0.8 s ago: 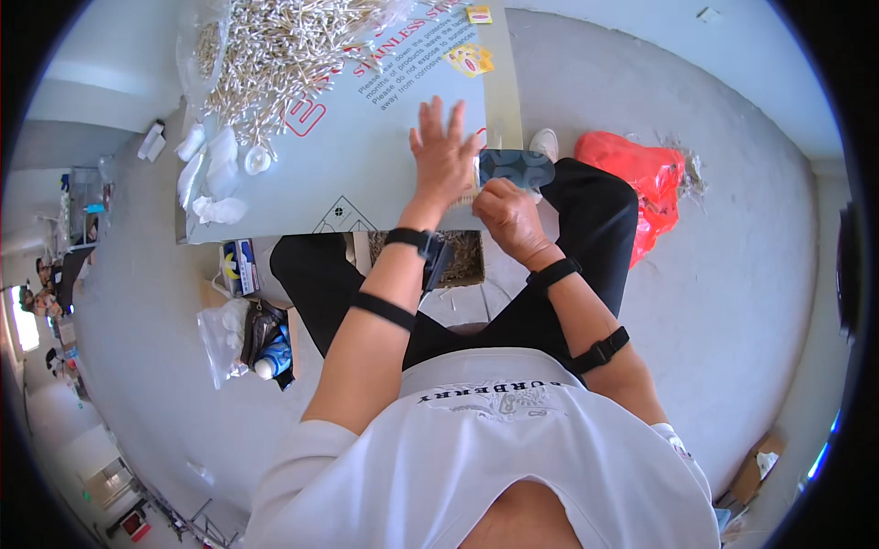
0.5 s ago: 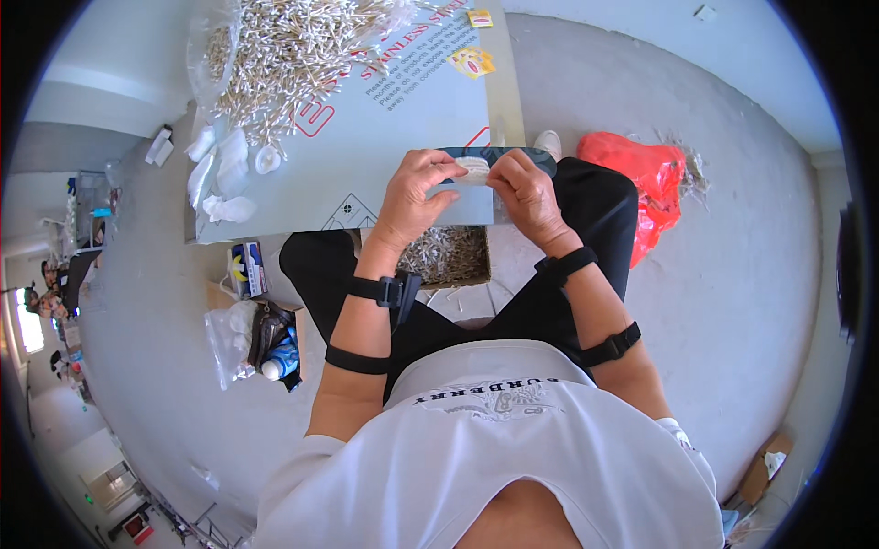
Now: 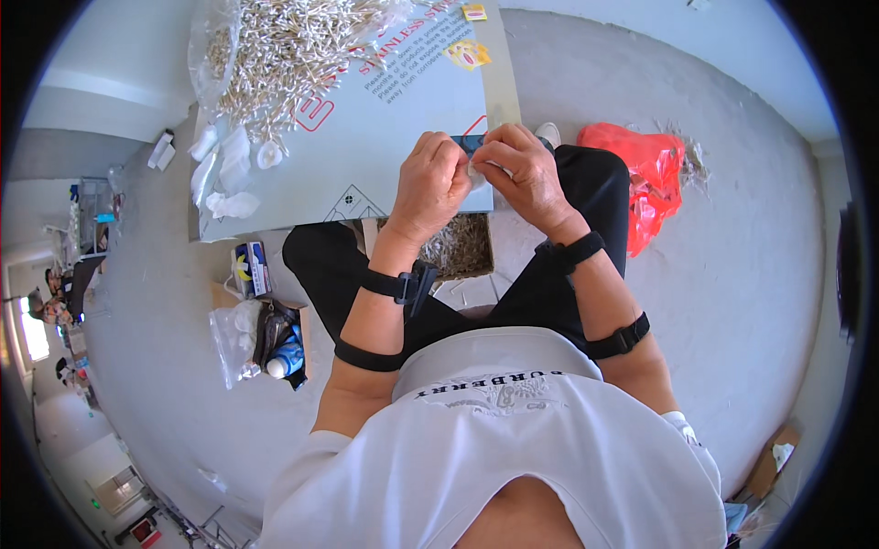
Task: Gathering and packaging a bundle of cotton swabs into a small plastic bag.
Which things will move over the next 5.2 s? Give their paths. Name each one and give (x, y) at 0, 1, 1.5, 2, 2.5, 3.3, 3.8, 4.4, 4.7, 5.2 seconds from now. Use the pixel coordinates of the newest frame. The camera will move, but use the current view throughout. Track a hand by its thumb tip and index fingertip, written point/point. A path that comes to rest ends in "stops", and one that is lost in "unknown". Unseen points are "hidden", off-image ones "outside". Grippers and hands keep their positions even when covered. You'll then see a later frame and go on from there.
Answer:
small plastic bag of cotton swabs: (474, 172) (484, 163) (483, 178) (476, 177) (472, 176) (476, 182) (495, 193) (485, 184) (485, 191) (494, 194)
left hand: (459, 166)/(458, 164) (471, 202)/(443, 164) (519, 195)/(498, 167) (518, 192)/(500, 163) (487, 177)/(474, 157) (464, 168)/(463, 163) (503, 220)/(506, 180) (501, 202)/(484, 174) (496, 200)/(486, 177) (510, 210)/(495, 164)
right hand: (482, 162)/(493, 159) (483, 182)/(471, 173) (485, 203)/(473, 180) (478, 204)/(474, 191) (478, 206)/(471, 187) (494, 176)/(481, 182) (514, 167)/(489, 171) (502, 192)/(491, 168) (497, 204)/(489, 176) (497, 205)/(497, 171)

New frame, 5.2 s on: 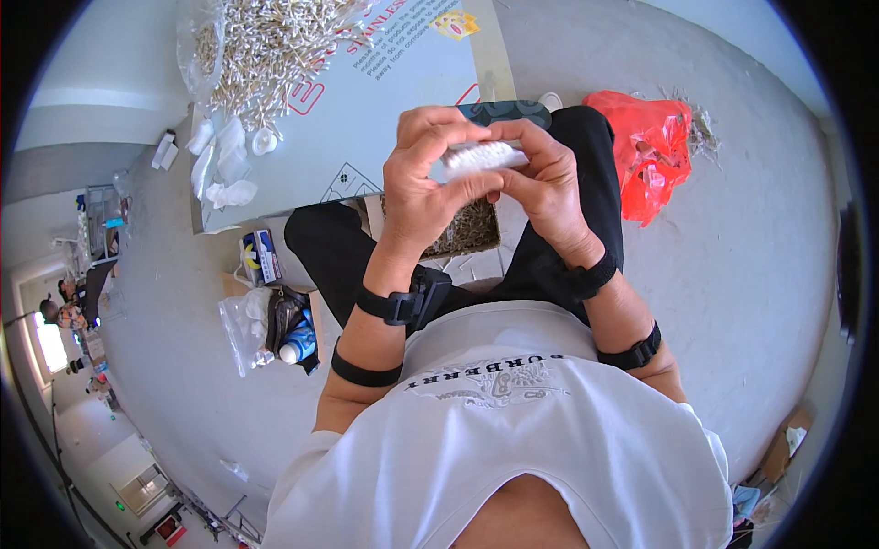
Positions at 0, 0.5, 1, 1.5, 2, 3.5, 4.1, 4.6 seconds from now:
small plastic bag of cotton swabs: (482, 158) (462, 141) (511, 167) (500, 184) (481, 163) (502, 160) (500, 157) (476, 147)
left hand: (499, 172)/(479, 126) (465, 137)/(457, 127) (504, 181)/(512, 149) (522, 189)/(521, 153) (496, 145)/(486, 122) (472, 167)/(472, 148) (474, 160)/(480, 143) (459, 145)/(460, 134)
right hand: (487, 170)/(485, 135) (495, 216)/(480, 165) (524, 161)/(519, 130) (508, 176)/(504, 144) (496, 188)/(495, 183) (531, 159)/(535, 156) (528, 153)/(532, 155) (492, 136)/(489, 137)

